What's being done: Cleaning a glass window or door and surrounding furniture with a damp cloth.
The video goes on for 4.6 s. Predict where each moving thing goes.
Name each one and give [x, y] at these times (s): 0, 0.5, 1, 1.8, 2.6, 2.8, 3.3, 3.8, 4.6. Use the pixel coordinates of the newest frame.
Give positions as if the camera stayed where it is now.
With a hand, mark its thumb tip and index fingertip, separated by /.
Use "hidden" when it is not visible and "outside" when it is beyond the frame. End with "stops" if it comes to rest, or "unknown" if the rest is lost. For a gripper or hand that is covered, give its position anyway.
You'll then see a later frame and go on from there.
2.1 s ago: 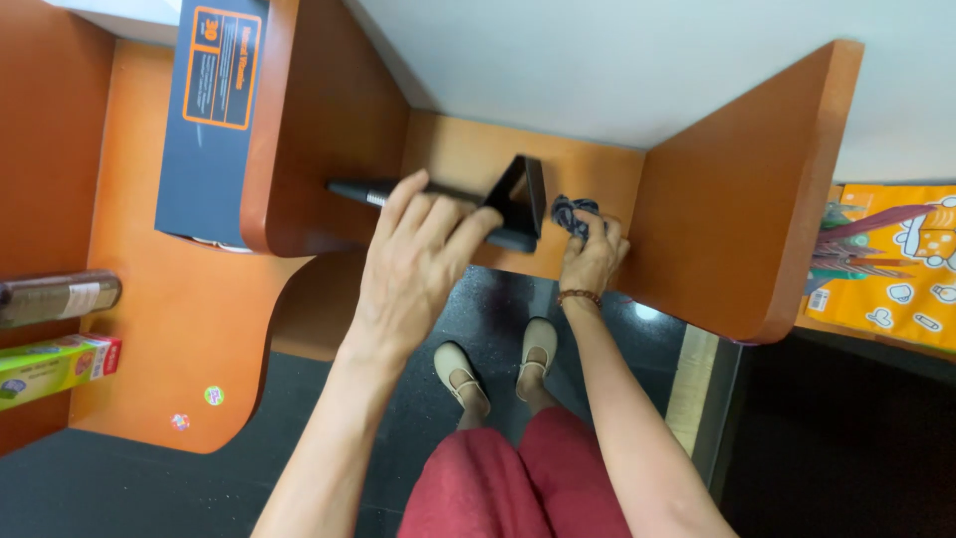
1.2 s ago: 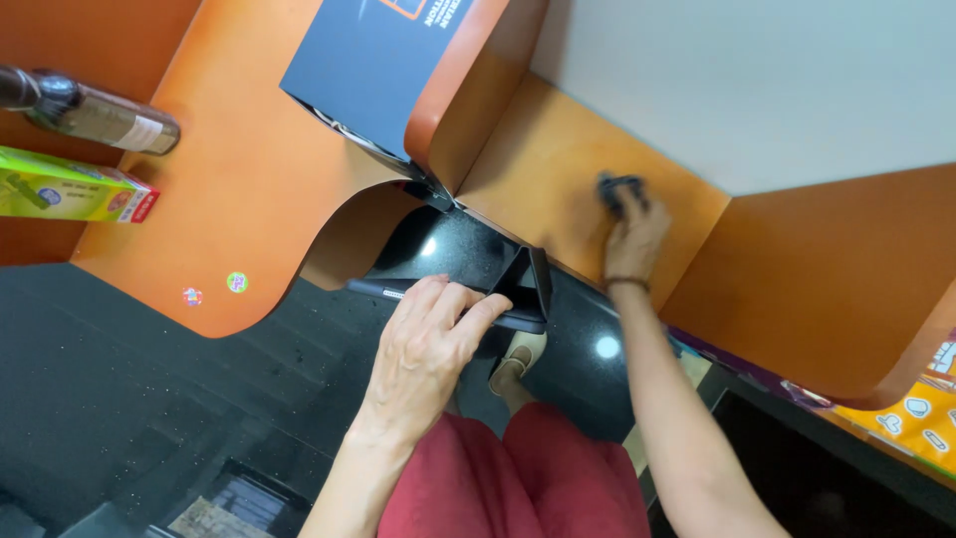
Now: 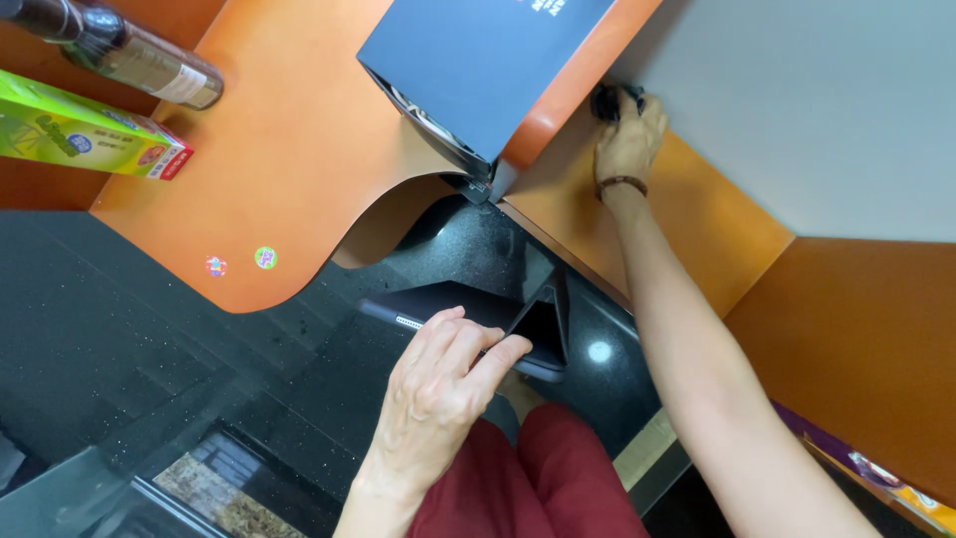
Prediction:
black tablet with folding cover: [481, 321] [475, 318] [472, 323] [470, 339] [476, 338] [484, 341] [475, 341] [470, 344] [464, 338]
dark gray striped cloth: [614, 102] [560, 138] [519, 188] [528, 178] [556, 161] [533, 200] [545, 175] [578, 135] [580, 50]
left hand: [498, 364]/[517, 339] [491, 358]/[512, 334] [480, 364]/[503, 338] [476, 376]/[498, 356] [481, 379]/[503, 378] [484, 382]/[509, 381] [476, 386]/[504, 376] [468, 383]/[499, 375] [473, 378]/[496, 368]
right hand: [616, 129]/[620, 95] [575, 161]/[568, 132] [522, 196]/[520, 175] [529, 186]/[542, 158] [546, 191]/[571, 132] [533, 202]/[536, 175] [541, 177]/[565, 145] [560, 156]/[606, 110] [575, 92]/[570, 61]

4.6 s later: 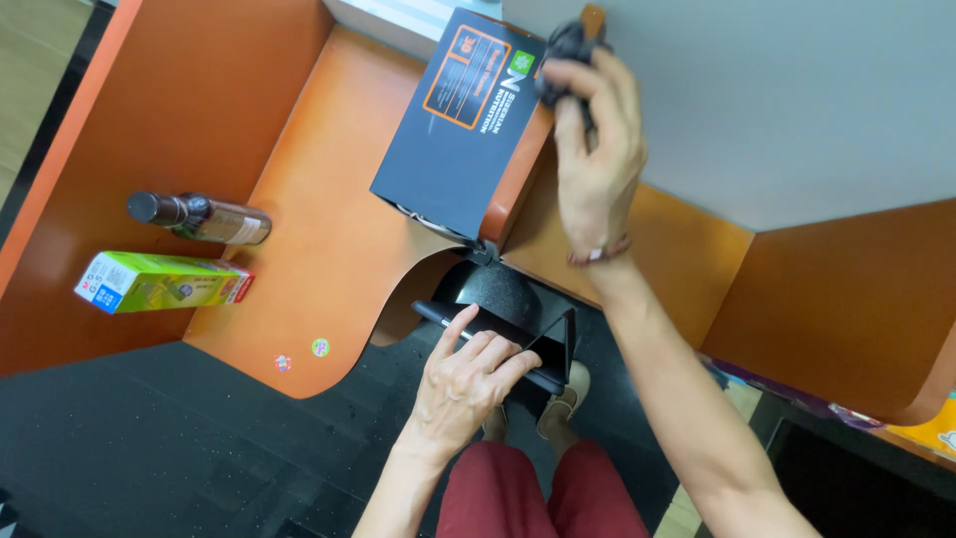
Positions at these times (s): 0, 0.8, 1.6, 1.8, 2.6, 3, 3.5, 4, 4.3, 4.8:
black tablet with folding cover: [500, 332] [497, 328] [522, 336] [514, 341] [500, 342] [501, 361] [496, 382] [494, 384] [493, 383] [530, 365]
dark gray striped cloth: [566, 66] [619, 253] [616, 295] [558, 305] [629, 271] [563, 292] [564, 284] [546, 309] [537, 317] [592, 263]
left hand: [514, 367]/[532, 355] [494, 355]/[508, 339] [488, 367]/[502, 347] [500, 359]/[517, 342] [529, 374]/[543, 350] [528, 390]/[542, 371] [530, 418]/[539, 406] [529, 421]/[537, 408] [529, 418]/[537, 404] [573, 421]/[583, 410]
right hand: [568, 102]/[559, 78] [629, 257]/[648, 218] [600, 287]/[606, 279] [552, 305]/[553, 289] [626, 253]/[618, 236] [549, 291]/[548, 260] [556, 290]/[552, 275] [546, 329]/[534, 315] [539, 338]/[530, 323] [577, 267]/[567, 252]

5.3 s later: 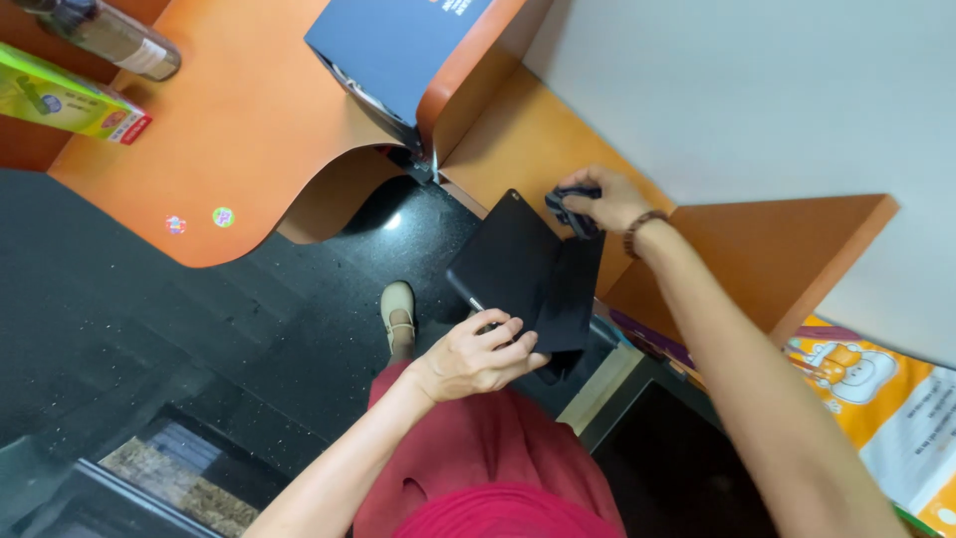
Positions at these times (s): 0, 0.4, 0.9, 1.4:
dark gray striped cloth: [572, 208] [507, 264] [510, 210] [512, 247]
left hand: [538, 362]/[537, 352] [525, 360]/[534, 349] [526, 359]/[538, 348] [536, 339]/[564, 325]
right hand: [564, 204]/[563, 188] [511, 269]/[512, 244] [507, 215]/[511, 199] [505, 242]/[504, 222]

